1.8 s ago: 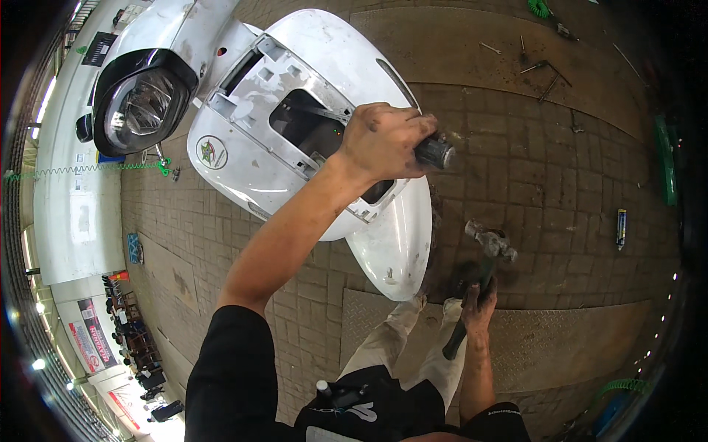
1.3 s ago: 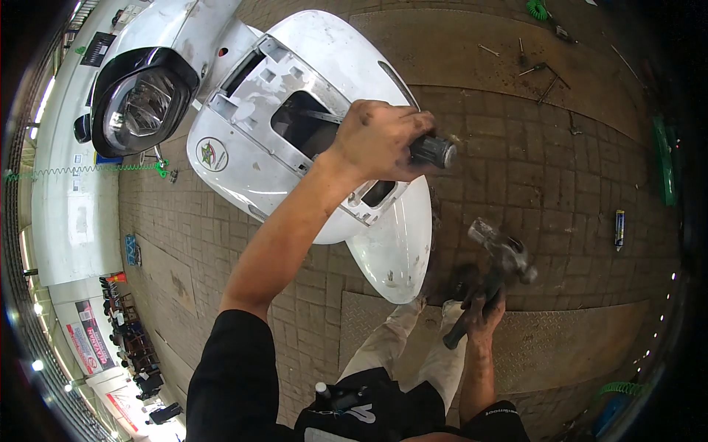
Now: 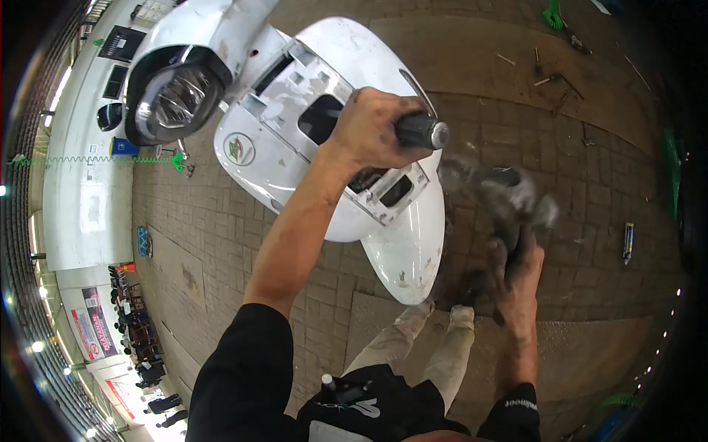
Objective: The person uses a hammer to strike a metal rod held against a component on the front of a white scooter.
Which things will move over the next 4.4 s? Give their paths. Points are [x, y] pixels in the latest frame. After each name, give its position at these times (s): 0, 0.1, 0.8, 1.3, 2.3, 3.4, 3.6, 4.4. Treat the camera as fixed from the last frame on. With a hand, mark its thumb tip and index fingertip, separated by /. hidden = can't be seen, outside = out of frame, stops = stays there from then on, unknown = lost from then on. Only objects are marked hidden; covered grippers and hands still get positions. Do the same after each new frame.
ball-peen hammer with dark handle: [507, 227] [507, 241] [611, 277] [541, 241] [599, 283] [559, 198] [601, 196] [550, 247]
long metal rod with black grip: [403, 129] [399, 125] [418, 115] [433, 139] [422, 125] [427, 109] [403, 118] [500, 209]
left hand: [423, 149]/[418, 126] [421, 145]/[416, 122] [430, 131]/[426, 110] [445, 154]/[442, 127] [433, 142]/[430, 116] [441, 120]/[434, 97] [425, 130]/[418, 107] [495, 215]/[496, 186]
right hand: [500, 251]/[503, 229] [493, 255]/[500, 234] [628, 286]/[630, 240] [537, 245]/[541, 223] [560, 240]/[563, 223] [578, 206]/[577, 171] [585, 211]/[584, 189] [550, 236]/[543, 246]

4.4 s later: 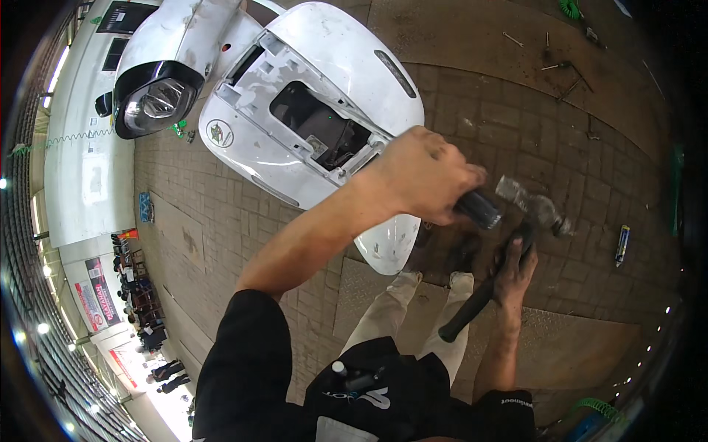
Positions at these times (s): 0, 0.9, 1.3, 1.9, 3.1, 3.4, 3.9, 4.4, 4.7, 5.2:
ball-peen hammer with dark handle: [518, 243] [475, 239] [474, 240] [473, 238] [438, 258] [437, 263] [439, 266] [457, 270] [464, 270] [463, 267]
long metal rod with black grip: [460, 200] [394, 150] [391, 163] [389, 162] [353, 272] [378, 269] [368, 276] [389, 162] [397, 139] [398, 132]
left hand: [455, 206]/[457, 177] [397, 161]/[395, 140] [388, 166]/[395, 147] [390, 158]/[391, 144] [375, 266]/[367, 261] [399, 269]/[391, 259] [397, 291]/[398, 277] [429, 192]/[425, 178] [410, 153]/[414, 134] [412, 145]/[412, 126]
right hand: [518, 233]/[511, 241] [470, 234]/[468, 243] [466, 234]/[466, 242] [465, 235]/[465, 243] [434, 242]/[439, 238] [441, 241]/[448, 238] [442, 237]/[453, 240] [463, 247]/[467, 248] stops

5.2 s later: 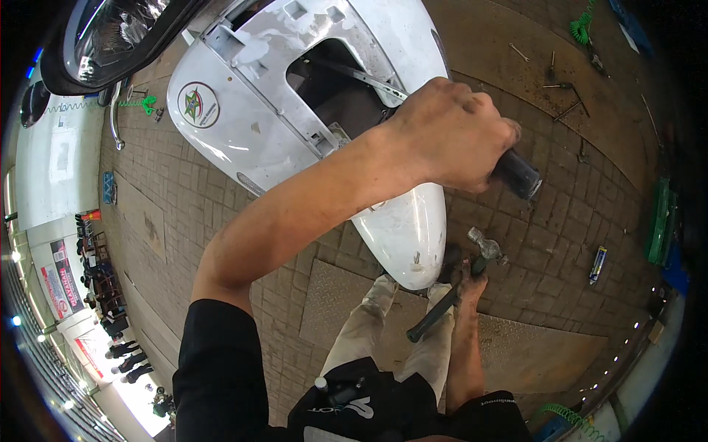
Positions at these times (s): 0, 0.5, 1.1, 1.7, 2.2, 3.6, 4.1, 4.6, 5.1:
ball-peen hammer with dark handle: [464, 284] [469, 284] [563, 267] [631, 261] [600, 245] [665, 286] [642, 265] [562, 268] [548, 267]
long metal rod with black grip: [465, 141] [495, 105] [464, 90] [444, 78] [443, 86] [437, 82] [451, 94] [454, 105] [451, 96]
left hand: [478, 163]/[485, 139] [505, 129]/[500, 97] [478, 106]/[475, 80] [471, 93]/[458, 75] [468, 97]/[457, 79] [455, 91]/[448, 76] [472, 98]/[457, 86] [472, 109]/[466, 96] [464, 109]/[463, 89]
right hand: [465, 260]/[468, 265] [472, 262]/[474, 263] [563, 274]/[558, 253] [625, 271]/[625, 251] [597, 232]/[587, 224] [627, 265]/[628, 246] [636, 267]/[633, 244] [570, 259]/[556, 254] [553, 256]/[543, 251]

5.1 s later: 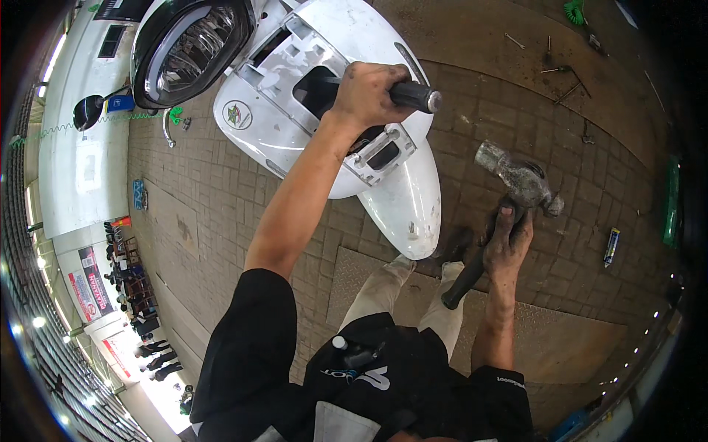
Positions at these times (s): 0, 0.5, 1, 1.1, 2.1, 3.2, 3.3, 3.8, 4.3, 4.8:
ball-peen hammer with dark handle: [506, 215] [496, 212] [493, 218] [494, 219] [556, 233] [582, 268] [559, 240] [508, 232] [508, 229] [556, 216]
long metal rod with black grip: [397, 93] [395, 113] [394, 105] [395, 104] [388, 85] [402, 119] [400, 121] [393, 109] [394, 75] [385, 79]
left hand: [409, 100]/[404, 87] [411, 107]/[400, 101] [406, 110]/[404, 96] [407, 107]/[403, 94] [406, 90]/[395, 81] [408, 120]/[406, 107] [406, 126]/[407, 112] [403, 116]/[401, 101] [416, 80]/[400, 71] [415, 84]/[396, 73]
right hand: [505, 204]/[502, 203] [492, 204]/[488, 203] [490, 207]/[488, 201] [491, 207]/[489, 204] [551, 227]/[540, 196] [625, 310]/[624, 253] [587, 243]/[574, 213] [513, 223]/[507, 215] [509, 220]/[503, 213] [557, 229]/[556, 196]

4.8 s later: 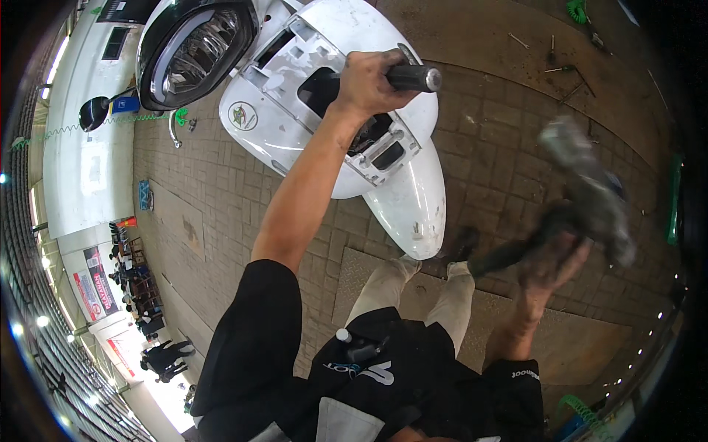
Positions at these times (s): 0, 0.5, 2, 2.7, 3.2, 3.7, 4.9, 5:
ball-peen hammer with dark handle: [562, 218] [601, 261] [529, 240] [510, 291] stops
long metal rod with black grip: [393, 77] [404, 70] [455, 154] [420, 140] [427, 131] [423, 125] [411, 101] [411, 101]
left hand: [423, 82]/[405, 72] [414, 79]/[402, 69] [449, 155]/[455, 141] [418, 144]/[423, 126] [427, 135]/[427, 118] [422, 131]/[425, 113] [428, 89]/[417, 89] [427, 89]/[415, 88]
right hand: [563, 230]/[563, 198] [623, 227]/[612, 208] [526, 226]/[525, 227] [505, 270]/[506, 269] [501, 272]/[502, 282] [501, 272]/[503, 279] stops

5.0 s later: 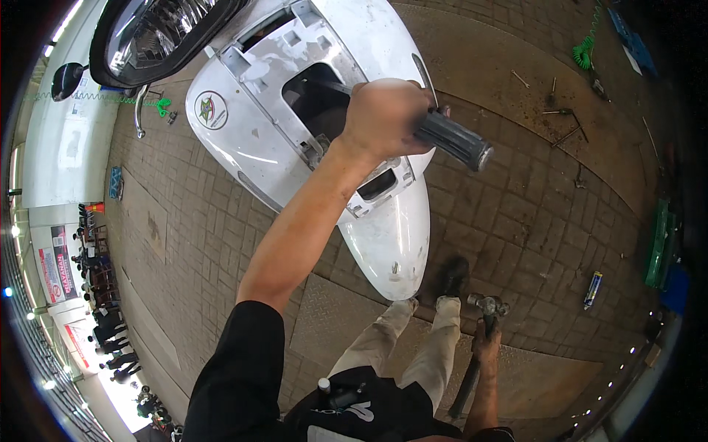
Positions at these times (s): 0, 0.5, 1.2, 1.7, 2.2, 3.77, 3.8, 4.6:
ball-peen hammer with dark handle: [483, 340] [488, 330] [526, 285] [596, 182] [572, 180] [582, 186] [569, 172] [569, 229]
long metal rod with black grip: [419, 126] [407, 93] [393, 74] [386, 73] [379, 83] [398, 74] [399, 72] [392, 75]
left hand: [441, 114]/[427, 111] [437, 86]/[420, 84] [428, 76]/[409, 72] [413, 66]/[395, 71] [413, 77]/[399, 77] [420, 76]/[409, 69] [419, 76]/[409, 68] [414, 66]/[399, 70]
right hand: [481, 320]/[483, 320] [485, 312]/[486, 317] [522, 284]/[522, 271] [594, 185]/[592, 167] [556, 181]/[555, 165] [581, 173]/[565, 169] [572, 169]/[559, 166] [558, 213]/[552, 211]

